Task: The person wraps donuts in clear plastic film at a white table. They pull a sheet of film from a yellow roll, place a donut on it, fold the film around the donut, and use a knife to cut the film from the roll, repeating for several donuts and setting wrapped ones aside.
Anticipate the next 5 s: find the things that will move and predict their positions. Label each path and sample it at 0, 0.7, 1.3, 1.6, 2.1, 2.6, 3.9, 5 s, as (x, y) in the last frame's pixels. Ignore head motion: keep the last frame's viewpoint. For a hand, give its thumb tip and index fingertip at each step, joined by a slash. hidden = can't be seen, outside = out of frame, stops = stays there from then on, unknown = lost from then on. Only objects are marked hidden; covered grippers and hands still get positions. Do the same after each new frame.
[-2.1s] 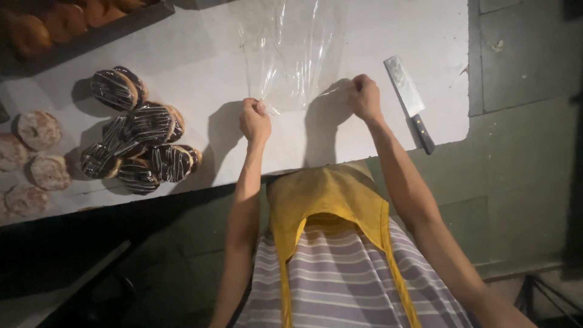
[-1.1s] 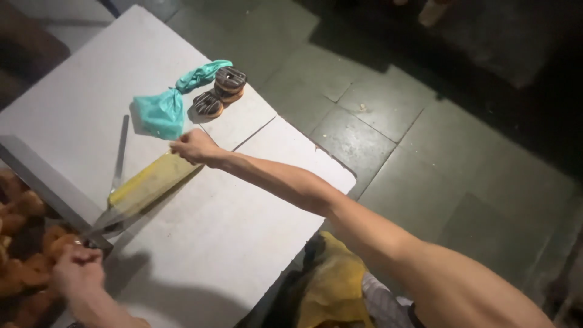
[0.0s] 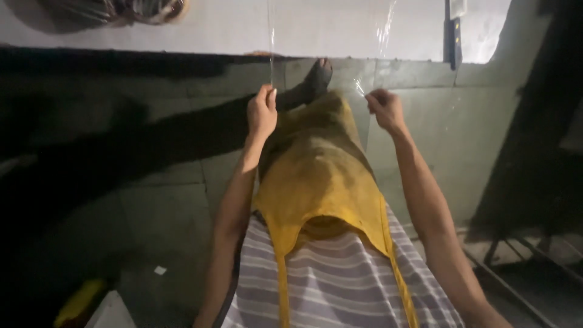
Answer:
chocolate-glazed donut: hidden hidden outside outside outside (339, 30) (323, 14) (329, 17)
left hand: (274, 91)/(273, 91) (261, 94)/(260, 94) (251, 108)/(251, 113) (258, 101)/(257, 105) (272, 72)/(272, 74) (282, 80)/(283, 83) (271, 76)/(271, 80) (272, 75)/(274, 81)
right hand: (369, 95)/(369, 98) outside outside outside (394, 5)/outside (326, 45)/outside outside (360, 39)/(365, 34)

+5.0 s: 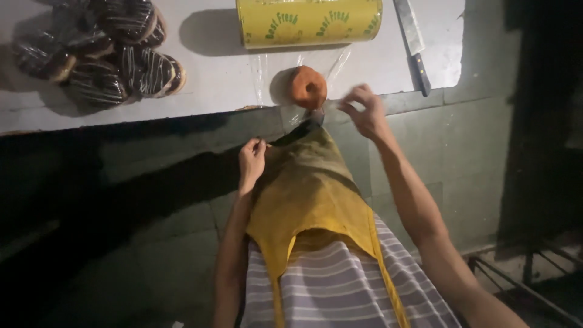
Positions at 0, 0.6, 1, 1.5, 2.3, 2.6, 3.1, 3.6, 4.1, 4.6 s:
chocolate-glazed donut: (308, 87) (308, 87) (313, 107) (320, 120) stops
left hand: (264, 141)/(267, 144) (265, 141)/(265, 145) (267, 144)/(265, 145) (263, 145)/(264, 147) (265, 151)/(266, 156) (267, 157)/(266, 166) (268, 168)/(262, 166) (271, 173)/(275, 178) (265, 174)/(269, 180) (260, 176)/(264, 180)
right hand: (340, 108)/(343, 104) (333, 123)/(344, 108) (310, 126)/(315, 82) (338, 108)/(340, 105) (347, 128)/(354, 140) (297, 87)/(306, 93) (288, 121)/(286, 109) (272, 127)/(266, 110) outside outside

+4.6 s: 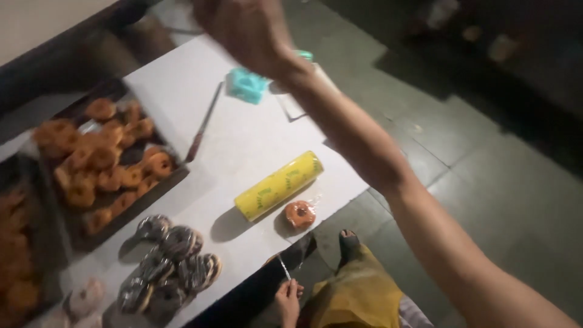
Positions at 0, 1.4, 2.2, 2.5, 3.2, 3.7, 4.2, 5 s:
left hand: (294, 280)/(299, 283) (289, 286)/(294, 289) (297, 290)/(302, 292) (297, 293)/(301, 294) (293, 289)/(295, 289) (296, 277)/(293, 271) (297, 228)/(279, 222) (295, 208)/(292, 212)
right hand: outside/(205, 27) (260, 12)/(269, 1) (213, 90)/(219, 43) (386, 77)/(353, 25) (549, 117)/(505, 71) (313, 258)/(304, 245) (306, 230)/(303, 226) (319, 202)/(319, 198)

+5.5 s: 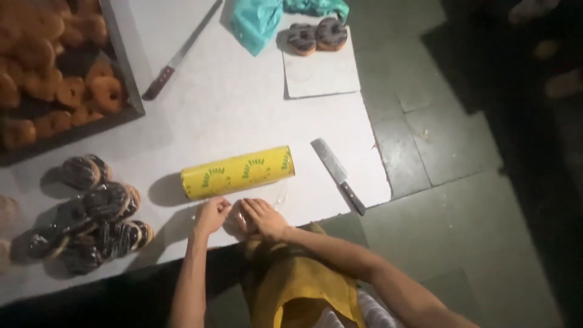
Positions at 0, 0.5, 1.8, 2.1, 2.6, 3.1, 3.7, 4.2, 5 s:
black-handled knife: (338, 176) (330, 162) (305, 184) (352, 182) (357, 184) stops
chocolate-glazed donut: (246, 219) (259, 214) (259, 214) (259, 214) (279, 212) (279, 209) (286, 217) (275, 210) (261, 243)
left hand: (231, 205)/(228, 204) (224, 200)/(222, 188) (227, 204)/(214, 184) (225, 206)/(211, 186) (288, 243)/(290, 209) (278, 227)/(291, 207) (282, 219)/(285, 199) (272, 228)/(277, 206) (265, 255)/(259, 240)
right hand: (253, 236)/(244, 199) (351, 192)/(350, 169) (331, 185)/(325, 179) (365, 195)/(367, 189) (306, 198)/(312, 202) (311, 196)/(318, 197) (291, 216)/(291, 208) (291, 225)/(299, 201) (259, 259)/(254, 236)

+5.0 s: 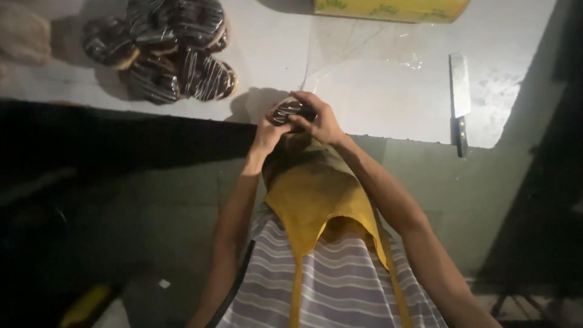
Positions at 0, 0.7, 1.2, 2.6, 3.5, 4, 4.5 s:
yellow roll of plastic film: (390, 9) (390, 9) (390, 9) (368, 19) outside outside outside
chocolate-glazed donut: (291, 112) (270, 109) (234, 81) outside stops
left hand: (294, 123)/(292, 105) (226, 88)/(245, 81) (199, 73)/(214, 70) (316, 39)/(279, 18) (298, 47)/(303, 55) outside unknown
right hand: (292, 119)/(294, 91) (232, 120)/(238, 75) (233, 107)/(237, 68) (411, 62)/(411, 53) (394, 44)/(388, 59) outside (435, 163)/(424, 165)

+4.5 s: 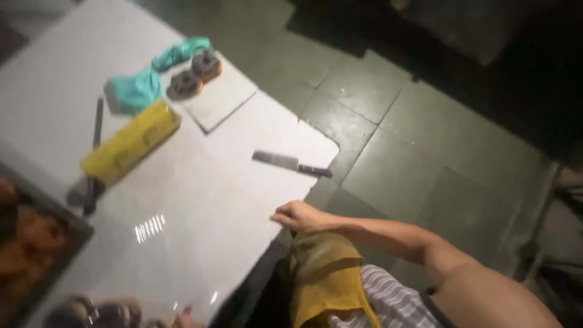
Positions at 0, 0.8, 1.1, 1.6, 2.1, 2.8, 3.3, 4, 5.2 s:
yellow roll of plastic film: (131, 143) (153, 168) (159, 174) (132, 192) (156, 174) stops
chocolate-glazed donut: (186, 84) (186, 84) (186, 84) (186, 84) (147, 62) (209, 120) (218, 213) (221, 209) (205, 227)
right hand: (273, 218)/(276, 221) (265, 208)/(278, 210) (238, 196)/(237, 185) (165, 186)/(136, 158) (150, 80)/(141, 42) (220, 126)/(201, 107) (225, 226)/(204, 206) (249, 208)/(242, 194) (206, 226)/(196, 217)

